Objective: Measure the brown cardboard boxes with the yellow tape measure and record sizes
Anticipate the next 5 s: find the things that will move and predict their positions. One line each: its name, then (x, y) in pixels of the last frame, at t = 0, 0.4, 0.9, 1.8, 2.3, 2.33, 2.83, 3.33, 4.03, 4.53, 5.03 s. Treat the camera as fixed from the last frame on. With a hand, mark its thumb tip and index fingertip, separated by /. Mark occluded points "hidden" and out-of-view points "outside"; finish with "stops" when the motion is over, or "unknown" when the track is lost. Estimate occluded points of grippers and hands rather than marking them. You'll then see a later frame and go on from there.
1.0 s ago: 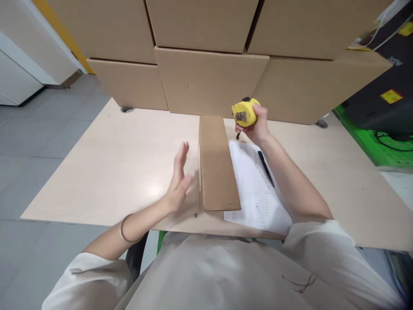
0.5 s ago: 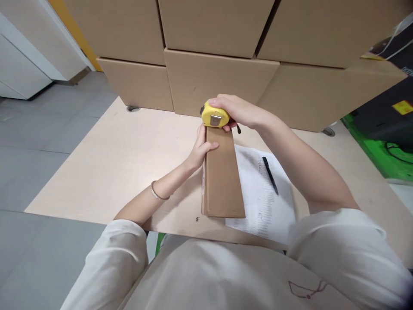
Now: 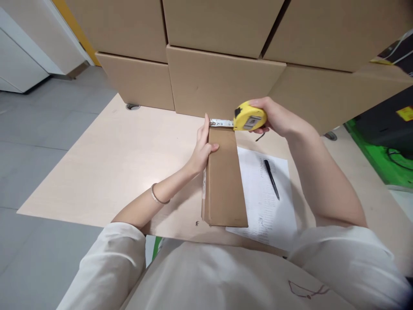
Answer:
small brown cardboard box: (225, 177) (224, 179) (221, 173) (221, 187) (218, 191) (217, 191) (217, 188) (218, 188) (218, 186) (213, 169) (217, 177)
yellow tape measure: (249, 117) (249, 120) (234, 113) (266, 137) (205, 142) (203, 142) (241, 146) (255, 150) (225, 131) (248, 122) (274, 178)
left hand: (217, 146)/(206, 112) (217, 148)/(209, 114) (214, 144)/(199, 111) (210, 159)/(208, 142) unknown
right hand: (237, 101)/(244, 120) (240, 102)/(245, 119) (229, 93)/(236, 111) (267, 121)/(260, 138) (194, 128)/(209, 139) (190, 129)/(208, 138) (232, 134)/(243, 145) (252, 139)/(257, 151) (224, 114)/(226, 130) (250, 103)/(243, 119) (279, 160)/(264, 174)

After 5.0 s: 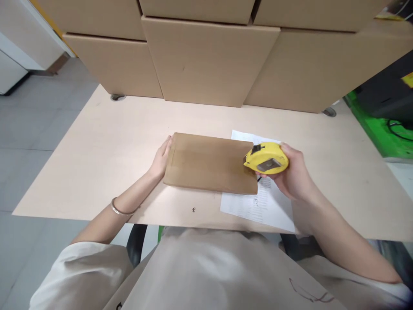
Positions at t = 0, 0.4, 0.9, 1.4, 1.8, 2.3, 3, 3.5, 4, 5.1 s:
yellow tape measure: (267, 158) (255, 141) (169, 133) (261, 142) (269, 143) (268, 143) (182, 129) (213, 160) stops
black pen: (268, 167) (268, 167) (268, 167) (268, 167) (268, 167) (268, 167) (268, 167) (268, 167) (274, 153) (311, 147)
left hand: (174, 139)/(181, 139) (181, 155)/(174, 131) (183, 155)/(180, 132) (180, 156)/(175, 130) (180, 155)/(174, 131) (180, 156)/(174, 131) (182, 156)/(173, 128) (180, 155)/(174, 130) (179, 156)/(172, 133) (178, 157)/(172, 134)
right hand: (271, 139)/(257, 155) (255, 123)/(247, 138) (151, 123)/(175, 130) (256, 130)/(259, 142) (267, 132)/(268, 144) (265, 132)/(270, 146) (176, 124)/(193, 131) (222, 166)/(226, 147) (268, 154)/(273, 167) (266, 151)/(283, 156)

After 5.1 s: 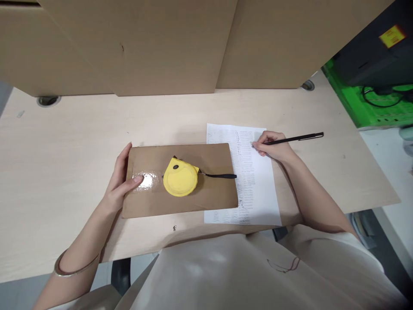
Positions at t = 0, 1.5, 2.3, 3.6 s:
black pen: (292, 139) (294, 139) (293, 139) (241, 152)
right hand: (246, 145)/(263, 147) (249, 146)/(265, 148) (252, 146)/(265, 148) (238, 146)/(247, 156)

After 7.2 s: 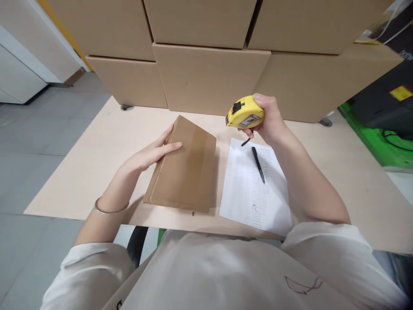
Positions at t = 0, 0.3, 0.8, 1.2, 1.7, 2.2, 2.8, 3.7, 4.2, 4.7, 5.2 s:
small brown cardboard box: (183, 165) (209, 171) (211, 177) (211, 180) (212, 177) (212, 176) (212, 176) (206, 161) (207, 170) (209, 177) (209, 173)
yellow tape measure: (246, 114) (242, 118) (211, 133) (194, 135) (247, 140) (244, 140) (203, 124) (274, 138) (269, 171) (175, 145) (202, 148)
left hand: (182, 143)/(178, 124) (192, 150)/(199, 142) (196, 158)/(186, 148) (199, 148)/(200, 139) (198, 151)/(188, 131) (198, 151)/(185, 131) (187, 154)/(174, 135) (160, 138)/(177, 153) (168, 149)/(173, 144) (180, 170)/(176, 145) (180, 171)/(172, 141)
right hand: (244, 90)/(233, 111) (240, 93)/(235, 118) (200, 117)/(210, 129) (177, 126)/(195, 132) (240, 130)/(247, 139) (238, 127)/(241, 138) (192, 109)/(202, 128) (283, 118)/(269, 128) (276, 160)/(265, 165) (162, 136)/(181, 143) (192, 140)/(207, 147)

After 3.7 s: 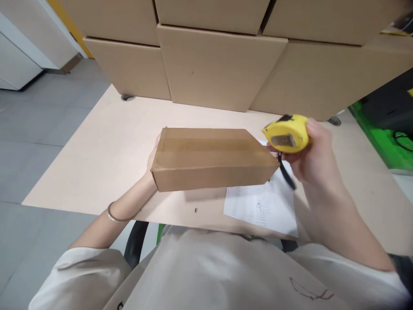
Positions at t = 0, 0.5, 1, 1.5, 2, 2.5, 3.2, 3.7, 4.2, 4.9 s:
small brown cardboard box: (212, 157) (212, 166) (213, 173) (213, 169) (211, 169) (211, 169) (211, 169) (211, 171) (207, 169) (205, 171)
yellow tape measure: (286, 134) (277, 169) (179, 138) (206, 143) (267, 154) (267, 152) (259, 143) (184, 151) (221, 162) (221, 162)
black pen: (265, 170) (265, 170) (265, 170) (265, 170) (265, 170) (265, 170) (265, 170) (265, 170) (265, 170) (307, 147)
left hand: (164, 131)/(181, 147) (171, 142)/(176, 137) (183, 165)/(179, 139) (183, 166)/(174, 134) (181, 165)/(170, 136) (182, 163)/(172, 135) (185, 163)/(170, 134) (182, 162)/(166, 136) (182, 160)/(176, 137) (184, 159)/(175, 138)
right hand: (300, 113)/(282, 124) (285, 158)/(273, 163) (166, 129)/(185, 136) (197, 134)/(213, 142) (267, 144)/(270, 156) (266, 142)/(269, 155) (255, 129)/(261, 144) (176, 154)/(181, 145) (248, 158)/(251, 148) (279, 154)/(292, 155)

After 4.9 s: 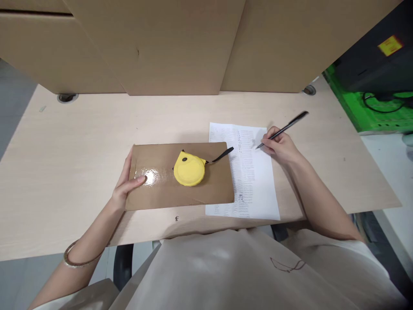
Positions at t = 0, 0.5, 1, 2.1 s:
black pen: (282, 130) (291, 140) stops
right hand: (255, 140)/(269, 138) (250, 145)/(264, 146) stops

